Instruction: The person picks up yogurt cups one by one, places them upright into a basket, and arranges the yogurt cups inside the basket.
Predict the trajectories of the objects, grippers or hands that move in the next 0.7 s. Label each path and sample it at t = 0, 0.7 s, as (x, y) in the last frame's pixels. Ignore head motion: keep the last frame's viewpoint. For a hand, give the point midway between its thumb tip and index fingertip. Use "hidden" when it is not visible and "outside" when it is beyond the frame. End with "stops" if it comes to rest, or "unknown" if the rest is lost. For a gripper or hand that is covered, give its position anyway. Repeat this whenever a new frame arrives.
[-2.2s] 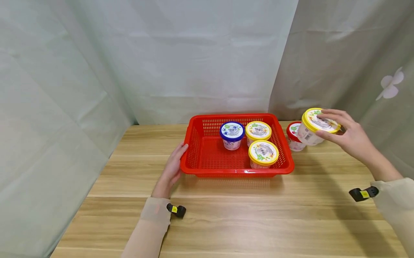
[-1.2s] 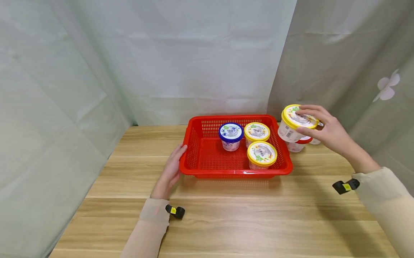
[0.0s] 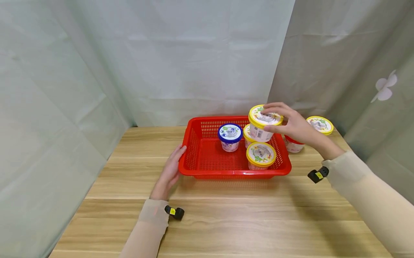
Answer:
yellow-lidded yogurt cup: (264, 123) (247, 128)
right hand: (256, 121) (240, 125)

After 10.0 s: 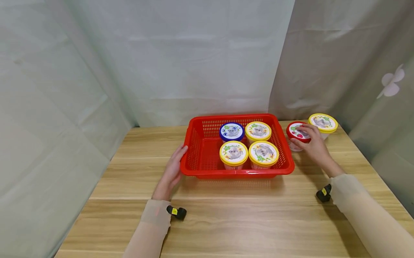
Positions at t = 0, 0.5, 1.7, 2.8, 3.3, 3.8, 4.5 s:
red-lidded yogurt cup: (298, 135) (299, 136) (303, 122) (286, 108) (278, 106) (266, 105) (255, 105)
right hand: (289, 135) (289, 134) (295, 119) (278, 105) (269, 102) (258, 103) (246, 102)

